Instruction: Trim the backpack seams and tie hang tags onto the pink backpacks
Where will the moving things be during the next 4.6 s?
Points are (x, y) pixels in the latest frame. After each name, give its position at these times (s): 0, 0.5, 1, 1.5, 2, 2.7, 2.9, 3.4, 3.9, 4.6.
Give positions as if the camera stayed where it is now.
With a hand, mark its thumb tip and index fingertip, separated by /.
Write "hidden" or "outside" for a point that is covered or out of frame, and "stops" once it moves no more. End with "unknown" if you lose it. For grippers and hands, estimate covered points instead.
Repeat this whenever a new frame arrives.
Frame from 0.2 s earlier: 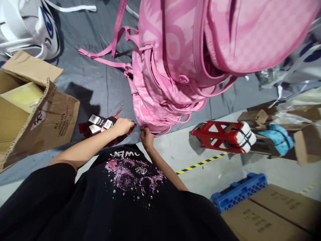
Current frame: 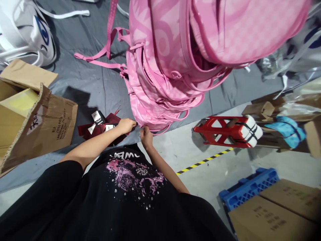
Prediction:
black hang tag with white label: hidden (127, 133) (132, 135) (137, 134) (137, 135) (137, 136) (137, 137) hidden hidden hidden
left hand: (136, 127)/(134, 126) (140, 127)/(139, 126) (134, 126)/(134, 126) (140, 130)/(142, 132) (141, 128)/(142, 130) (143, 130)/(140, 133) (143, 131)/(139, 133) (142, 132)/(138, 134) (142, 132)/(139, 133) (141, 131)/(138, 131)
right hand: (141, 131)/(141, 126) (143, 134)/(144, 136) (144, 132)/(144, 135) (142, 127)/(144, 130) (143, 124)/(144, 128) (142, 127)/(142, 130) (142, 129)/(141, 131) stops

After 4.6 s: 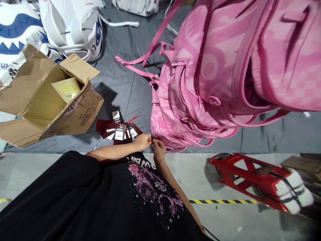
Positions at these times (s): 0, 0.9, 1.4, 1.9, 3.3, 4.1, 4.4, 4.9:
bundle of red and black hang tags: (117, 129) (117, 129) (117, 129) (117, 129) (127, 134) (126, 133) (128, 132) (127, 130)
left hand: (153, 142)/(150, 140) (155, 140)/(154, 140) (153, 142)/(151, 139) (153, 142)/(150, 139) (130, 126)/(128, 124) (123, 121)/(122, 123) (125, 121)/(124, 123) (125, 115)/(123, 117)

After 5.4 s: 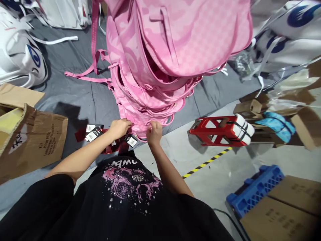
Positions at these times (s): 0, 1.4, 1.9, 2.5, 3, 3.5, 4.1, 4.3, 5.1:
black hang tag with white label: (131, 141) (135, 136) (143, 136) (141, 137) (140, 140) (141, 140) (147, 141) (145, 139) hidden
left hand: (128, 126)/(130, 126) (142, 128)/(143, 128) (144, 128)/(145, 130) (145, 131)/(144, 131) (145, 131)/(144, 131) (144, 130)/(144, 133) (145, 131)/(145, 132) (146, 130)/(146, 131) (148, 132)/(147, 129)
right hand: (149, 126)/(148, 122) (151, 129)/(152, 131) (147, 123)/(148, 126) (146, 126)/(147, 128) (146, 127)/(147, 129) (146, 126)/(146, 129) (147, 129)/(147, 129) (147, 128)/(147, 128) (147, 127)/(148, 127)

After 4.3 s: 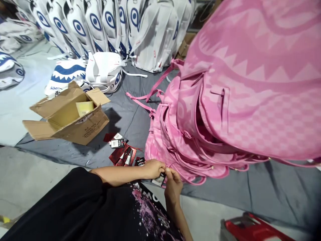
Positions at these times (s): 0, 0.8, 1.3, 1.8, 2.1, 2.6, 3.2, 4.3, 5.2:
black hang tag with white label: (159, 179) hidden hidden hidden hidden hidden (149, 169) (140, 168) (140, 168)
left hand: (165, 171)/(164, 172) (166, 174)/(166, 171) (167, 172)/(165, 169) (164, 172)/(162, 172) (161, 169)/(162, 171) (159, 167)/(161, 168) (134, 146)/(132, 145) (130, 145)/(129, 147) (127, 149)/(126, 148)

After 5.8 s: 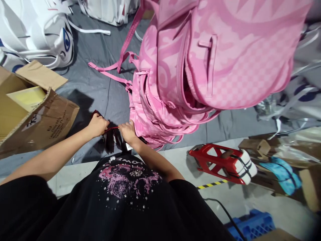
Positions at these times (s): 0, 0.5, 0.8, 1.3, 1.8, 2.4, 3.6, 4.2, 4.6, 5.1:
bundle of red and black hang tags: (110, 137) (108, 131) (104, 127) (104, 124) stops
black hang tag with white label: hidden hidden hidden hidden hidden (137, 132) (138, 136) (134, 132) (132, 130) (129, 127)
left hand: (105, 127)/(103, 128) (101, 123)/(100, 125) (90, 116)/(89, 117) (129, 119)/(131, 120) (143, 122)/(144, 123) (141, 120)/(142, 119) (149, 129)/(150, 131) (146, 130)/(147, 131) (148, 131)/(150, 134) (148, 129)/(150, 129)
right hand: (121, 129)/(119, 129) (117, 126)/(115, 125) (114, 128)/(115, 125) (156, 126)/(156, 123) (158, 128)/(154, 131) (155, 134)/(153, 134) (154, 125)/(153, 127) (152, 126)/(151, 129) stops

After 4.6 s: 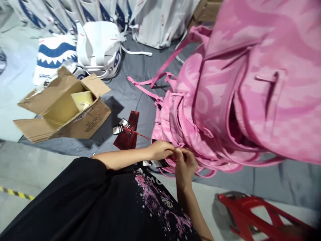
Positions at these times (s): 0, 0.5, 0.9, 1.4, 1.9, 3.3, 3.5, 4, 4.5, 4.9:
bundle of red and black hang tags: (127, 131) (127, 131) (127, 131) (127, 131) (127, 131) (128, 132) (128, 133) (127, 135) (128, 134) (127, 141)
black hang tag with white label: (152, 145) (149, 141) (157, 141) stops
left hand: (170, 151)/(171, 156) (171, 149)/(173, 150) (171, 150)/(172, 152) (169, 150)/(169, 153) (168, 150)/(168, 152) (137, 130)/(136, 131) (136, 132)/(134, 133) (128, 132)/(128, 134) (126, 130)/(126, 133) (131, 124)/(132, 125)
right hand: (177, 148)/(176, 150) (176, 148)/(176, 149) (175, 148)/(175, 150) (174, 149)/(174, 151) (173, 149)/(172, 151) (161, 150)/(161, 157) (143, 143)/(143, 141) (132, 140)/(134, 138) (137, 140)/(137, 141) (142, 137)/(143, 131)

